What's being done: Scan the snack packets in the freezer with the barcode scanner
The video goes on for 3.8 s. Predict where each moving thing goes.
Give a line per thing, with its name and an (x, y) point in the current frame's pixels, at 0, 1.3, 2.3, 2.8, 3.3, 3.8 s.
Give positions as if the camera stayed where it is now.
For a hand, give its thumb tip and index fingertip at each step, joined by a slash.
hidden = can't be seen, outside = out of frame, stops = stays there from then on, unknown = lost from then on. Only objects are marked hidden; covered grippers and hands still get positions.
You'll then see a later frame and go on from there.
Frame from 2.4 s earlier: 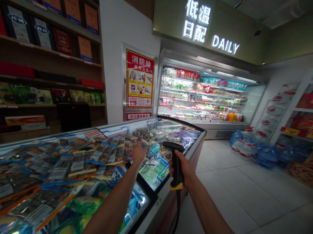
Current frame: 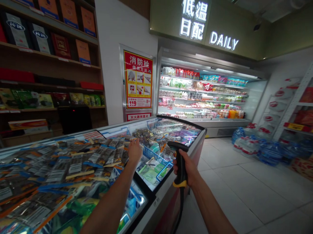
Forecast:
black and yellow barcode scanner: (180, 162) (181, 164) (179, 164) (182, 162) (187, 161) (191, 162)
clear snack packet with orange edge: hidden (161, 147) (143, 149) (131, 155) hidden hidden
left hand: (138, 146)/(139, 139) (155, 143)/(156, 144) (140, 138)/(142, 141) (151, 155)/(149, 152) (156, 151)/(154, 149) (163, 150)/(164, 150)
right hand: (179, 149)/(175, 155) (178, 151)/(174, 156) (176, 150)/(172, 155) (180, 150)/(175, 155) (186, 149)/(182, 153) (189, 149)/(185, 154)

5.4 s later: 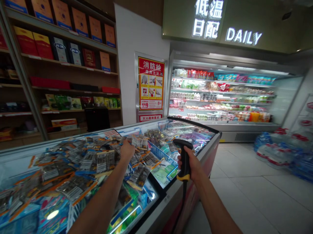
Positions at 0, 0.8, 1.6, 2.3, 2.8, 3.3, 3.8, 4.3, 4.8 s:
black and yellow barcode scanner: (185, 159) (198, 161) (190, 157) (186, 160) (186, 158) (185, 158) (192, 161) (195, 158) (196, 159)
clear snack packet with orange edge: hidden (174, 143) (169, 144) (165, 146) (165, 144) (165, 144) (149, 133) hidden hidden
left hand: (132, 146)/(131, 143) (175, 148)/(169, 142) (167, 149)/(169, 143) (161, 150)/(164, 146) (160, 149)/(162, 145) (160, 147)/(162, 146) (146, 133)/(145, 130) (155, 135)/(155, 132) (169, 146)/(169, 144)
right hand: (184, 147)/(181, 152) (197, 149)/(193, 154) (189, 144)/(185, 149) (185, 145)/(179, 151) (185, 144)/(179, 149) (184, 145)/(178, 150) (190, 147)/(185, 152) (195, 147)/(190, 151) (195, 148)/(191, 152)

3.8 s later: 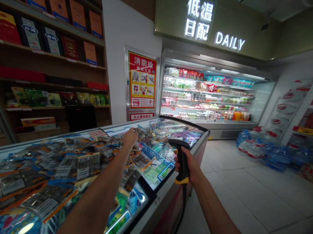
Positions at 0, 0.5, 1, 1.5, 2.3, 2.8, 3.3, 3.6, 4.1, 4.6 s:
black and yellow barcode scanner: (182, 161) (186, 158) (187, 158) (185, 158) (180, 156) (184, 156) (190, 156) (188, 156) (185, 157) (183, 158)
clear snack packet with orange edge: hidden hidden (167, 146) (156, 144) (154, 142) hidden hidden hidden hidden hidden
clear snack packet with orange edge: hidden hidden hidden hidden hidden hidden (171, 145) (171, 150) (165, 151) (160, 146)
left hand: (136, 133)/(135, 129) (146, 135)/(146, 131) (160, 146)/(160, 144) (155, 149)/(155, 147) (150, 149)/(152, 146) (140, 140)/(140, 137) (172, 150)/(173, 144) (165, 147)/(165, 147) (162, 149)/(162, 145) (158, 145)/(158, 142)
right hand: (181, 147)/(176, 152) (185, 146)/(181, 150) (186, 147)/(182, 151) (185, 145)/(180, 150) (179, 142)/(174, 148) (184, 144)/(180, 149) (190, 145)/(186, 150) (188, 145)/(184, 150) (184, 145)/(180, 150) (182, 144)/(177, 150)

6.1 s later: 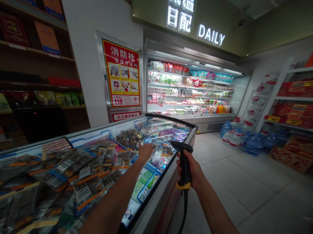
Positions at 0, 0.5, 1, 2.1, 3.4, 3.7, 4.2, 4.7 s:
black and yellow barcode scanner: (184, 164) (182, 169) (176, 171) (189, 168) (180, 174) (172, 181) (173, 176) (172, 173)
clear snack packet with orange edge: (156, 155) (158, 151) (151, 152) hidden hidden hidden hidden hidden
clear snack packet with orange edge: (168, 150) (168, 150) (168, 150) (168, 150) (151, 155) (144, 155) (123, 144) hidden
left hand: (154, 148)/(153, 149) (151, 155)/(151, 148) (145, 159)/(146, 155) (139, 148)/(140, 142) (152, 158)/(148, 151) (148, 159)/(145, 151) (129, 149)/(121, 138) (125, 154)/(128, 149)
right hand: (184, 150)/(178, 154) (182, 152)/(175, 157) (176, 153)/(169, 159) (188, 152)/(183, 158) (178, 155)/(172, 162) (169, 158)/(164, 167) (171, 156)/(166, 164) (171, 155)/(166, 161)

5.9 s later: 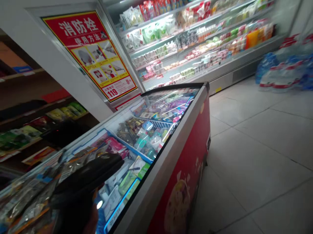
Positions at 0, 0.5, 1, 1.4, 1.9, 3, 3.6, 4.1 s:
black and yellow barcode scanner: hidden hidden hidden hidden hidden (89, 146) outside outside

